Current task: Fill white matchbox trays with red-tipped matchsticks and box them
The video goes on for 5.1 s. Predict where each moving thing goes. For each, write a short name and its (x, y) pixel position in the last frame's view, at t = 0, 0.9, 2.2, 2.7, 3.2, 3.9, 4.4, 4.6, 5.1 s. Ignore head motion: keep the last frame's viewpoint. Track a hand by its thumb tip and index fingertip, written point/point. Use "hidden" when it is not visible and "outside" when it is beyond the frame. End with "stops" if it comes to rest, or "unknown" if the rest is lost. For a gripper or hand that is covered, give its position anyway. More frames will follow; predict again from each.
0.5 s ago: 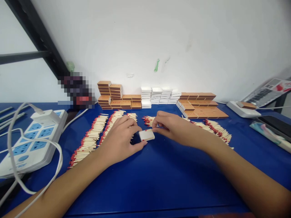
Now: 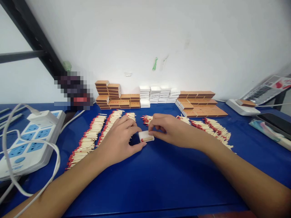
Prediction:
right hand: (152, 131)/(151, 134) (157, 125)/(159, 127) (154, 128)/(156, 129) (152, 126)/(151, 127) (151, 126)/(153, 128) (156, 122)/(157, 124) (158, 128)/(159, 127) (158, 127)/(157, 125) (157, 127)/(160, 127)

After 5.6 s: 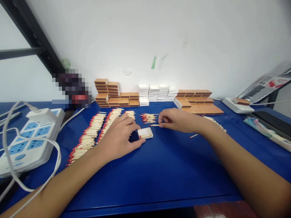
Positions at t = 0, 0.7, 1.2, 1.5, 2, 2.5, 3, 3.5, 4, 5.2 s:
red-tipped matchstick: (154, 125) (153, 126) (146, 130) hidden hidden hidden hidden hidden hidden hidden
right hand: (161, 125)/(162, 126) (157, 127)/(160, 127) (150, 127)/(153, 131) (152, 130)/(153, 132) (150, 122)/(150, 124) (154, 123)/(155, 125) (153, 122)/(154, 123) (152, 123)/(154, 126) (155, 120)/(156, 121) (156, 125)/(158, 128)

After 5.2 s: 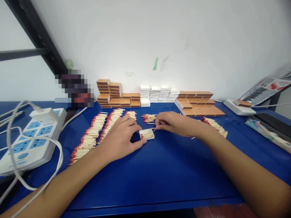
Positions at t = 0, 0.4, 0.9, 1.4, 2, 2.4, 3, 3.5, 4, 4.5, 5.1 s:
red-tipped matchstick: (153, 131) (152, 130) (146, 132) hidden hidden hidden hidden hidden hidden hidden hidden
right hand: (157, 126)/(159, 128) (157, 128)/(158, 129) (150, 131)/(153, 134) (154, 121)/(155, 124) (153, 121)/(154, 122) (153, 122)/(155, 124) (154, 123)/(154, 126) (150, 130)/(151, 133) (153, 123)/(154, 125) (152, 122)/(153, 125) (150, 125)/(151, 128)

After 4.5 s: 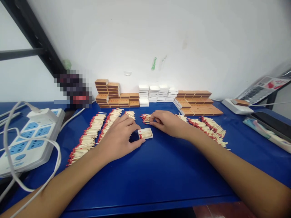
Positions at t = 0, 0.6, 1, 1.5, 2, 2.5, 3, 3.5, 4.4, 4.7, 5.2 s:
right hand: (151, 122)/(152, 124) (148, 125)/(149, 128) (151, 122)/(152, 125) (147, 128)/(150, 131) (153, 120)/(155, 121) (147, 130)/(149, 133) (151, 121)/(151, 122) (151, 121)/(153, 123) (151, 120)/(150, 122) (152, 121)/(153, 123) (152, 121)/(154, 123)

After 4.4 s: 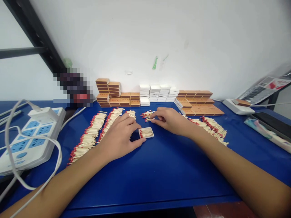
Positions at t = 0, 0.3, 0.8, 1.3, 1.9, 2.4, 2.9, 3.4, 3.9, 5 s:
white matchbox tray: (146, 133) (146, 133) (146, 133) (146, 133) (146, 133) (146, 133) (147, 134) (148, 135) (146, 133) (151, 141)
red-tipped matchstick: hidden hidden hidden hidden (150, 120) (144, 122) (146, 127) (146, 127) (146, 127) (146, 130)
left hand: (144, 138)/(141, 131) (145, 138)/(141, 131) (145, 138)/(141, 131) (144, 138)/(141, 131) (144, 138)/(141, 131) (145, 138)/(141, 131) (145, 139)/(142, 131) (147, 141)/(144, 133) (145, 138)/(141, 131) (150, 148)/(147, 140)
right hand: (152, 120)/(151, 121) (153, 121)/(154, 123) (152, 121)/(154, 123) (150, 123)/(153, 126) (154, 119)/(155, 122) (149, 126)/(150, 129) (156, 118)/(157, 120) (157, 116)/(159, 119) (154, 119)/(157, 122) (149, 127)/(150, 130)

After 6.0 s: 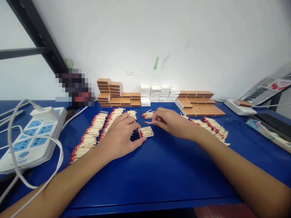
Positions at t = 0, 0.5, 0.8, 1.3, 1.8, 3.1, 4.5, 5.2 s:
red-tipped matchstick: (148, 122) (146, 130) hidden hidden hidden hidden hidden hidden
red-tipped matchstick: hidden hidden hidden (150, 119) (149, 121) (145, 131) hidden hidden
red-tipped matchstick: hidden hidden hidden hidden hidden hidden (151, 123) (145, 130)
right hand: (153, 122)/(155, 124) (150, 126)/(152, 128) (153, 120)/(151, 121) (155, 118)/(156, 120) (152, 120)/(155, 122) (151, 132)/(152, 135) (155, 121)/(156, 123) (151, 130)/(151, 133)

